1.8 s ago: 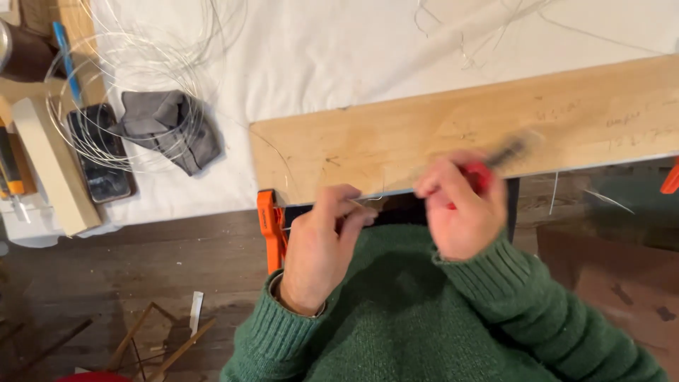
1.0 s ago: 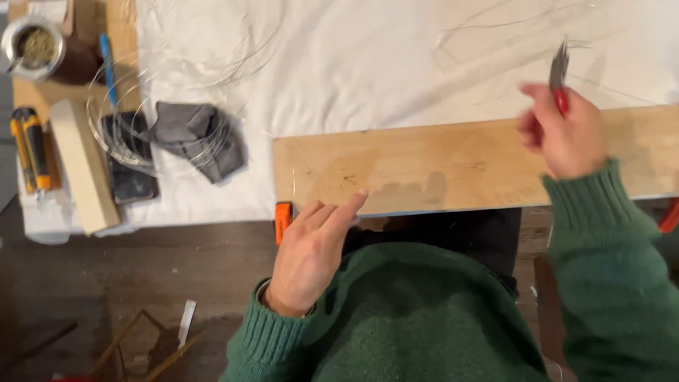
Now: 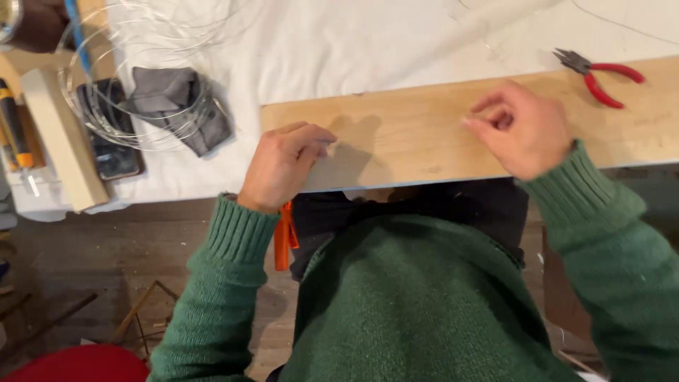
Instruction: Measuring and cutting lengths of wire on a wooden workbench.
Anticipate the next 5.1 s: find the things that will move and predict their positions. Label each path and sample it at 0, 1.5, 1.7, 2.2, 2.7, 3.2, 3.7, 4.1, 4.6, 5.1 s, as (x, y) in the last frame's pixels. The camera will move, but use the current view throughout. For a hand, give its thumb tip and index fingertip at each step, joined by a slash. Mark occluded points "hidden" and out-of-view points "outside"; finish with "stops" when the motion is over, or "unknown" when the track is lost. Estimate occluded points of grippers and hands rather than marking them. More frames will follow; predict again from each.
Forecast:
red-handled cutting pliers: (596, 73) (596, 73) (596, 73) (596, 73) (596, 73) (596, 73) (585, 71) (521, 146) (436, 248) (393, 193)
length of silver wire: (398, 133) (409, 133) (412, 133) (410, 134) (409, 134) (405, 135) (386, 118) (386, 110) (412, 125) (451, 149)
left hand: (318, 148)/(331, 140) (327, 188)/(328, 155) (344, 188)/(331, 161) (371, 189)/(335, 189) (386, 181)/(357, 180) (388, 186)/(364, 182) (345, 150)/(332, 166) (352, 162)/(343, 161) (362, 185)/(359, 178) (366, 196)/(361, 190)
right hand: (468, 123)/(477, 112) (502, 148)/(495, 137) (497, 150)/(496, 138) (482, 159)/(496, 157) (478, 134)/(486, 141) (480, 141)/(493, 146) (586, 105)/(600, 84) unknown

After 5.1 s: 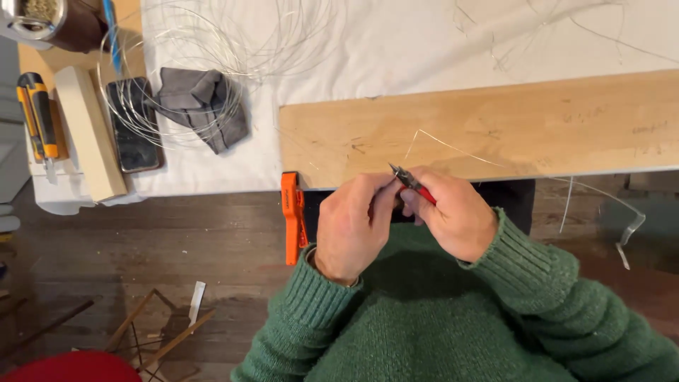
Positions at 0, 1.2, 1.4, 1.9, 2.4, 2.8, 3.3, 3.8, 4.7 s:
red-handled cutting pliers: (416, 186) (477, 164) (440, 156) (431, 158) outside (616, 57) stops
length of silver wire: (467, 154) (431, 166) (396, 170) (391, 168) (523, 25) outside stops
large loose coil of silver wire: (260, 30) (260, 30) (260, 30) (260, 30) (260, 30) (260, 30) (260, 30) (259, 4) outside
left hand: (393, 184)/(389, 178) (385, 191)/(383, 184) (396, 194)/(401, 182) (386, 183)/(387, 174) (390, 191)/(401, 173) (432, 223)/(434, 215) (325, 181)/(327, 171) (284, 152)/(277, 146) (327, 153)/(344, 135)
right hand: (407, 195)/(398, 187) (443, 182)/(443, 150) (429, 159)/(414, 137) (421, 152)/(412, 136) (589, 14)/outside (517, 111)/(522, 87) outside (320, 17)/(334, 17) (343, 70)/(331, 80)

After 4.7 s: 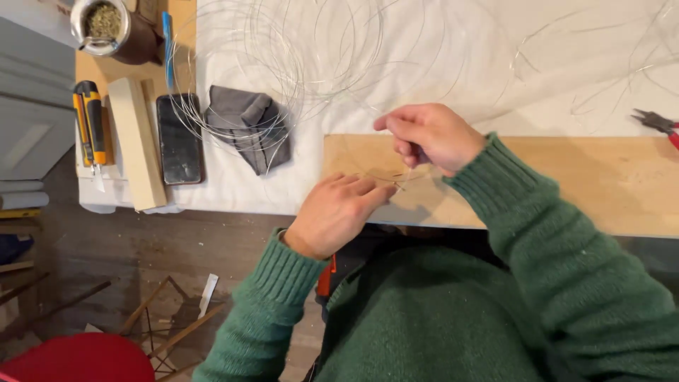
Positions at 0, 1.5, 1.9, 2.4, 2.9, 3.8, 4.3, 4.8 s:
large loose coil of silver wire: (324, 48) (324, 64) (328, 92) (364, 73) (341, 74) (344, 79) (351, 82) (340, 76)
left hand: (373, 206)/(391, 190) (212, 255)/(225, 238) (459, 238)/(457, 185) (393, 194)/(410, 181) (395, 214)/(406, 206) (371, 215)/(379, 201) (389, 233)/(384, 229) (440, 226)/(425, 231)

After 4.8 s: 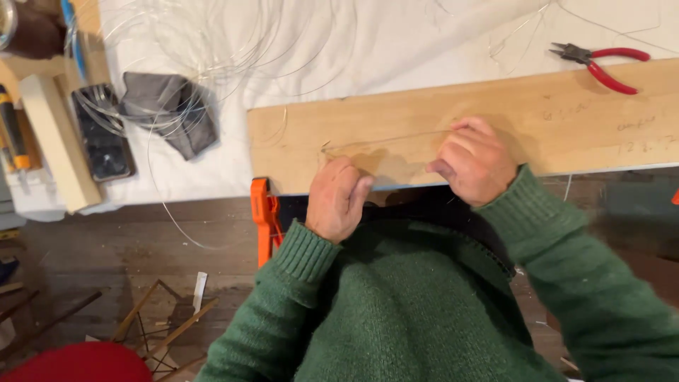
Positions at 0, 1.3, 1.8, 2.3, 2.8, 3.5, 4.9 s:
red-handled cutting pliers: (597, 60) (572, 64) (647, 107) (384, 216) (343, 189) (347, 188) (371, 187)
large loose coil of silver wire: (228, 32) (218, 46) (230, 56) (236, 45) (231, 58) (231, 54) (238, 28)
left hand: (372, 182)/(358, 189) (336, 199)/(336, 199) (305, 179)/(324, 182) (331, 189)/(341, 186) (332, 202)/(338, 198) (331, 202)/(330, 195) (320, 167)/(316, 159)
right hand: (424, 169)/(447, 166) (571, 71)/(586, 52) (646, 115)/(641, 113) (382, 223)/(373, 226) (351, 201)/(352, 207) (357, 197)/(366, 207) (385, 167)/(379, 161)

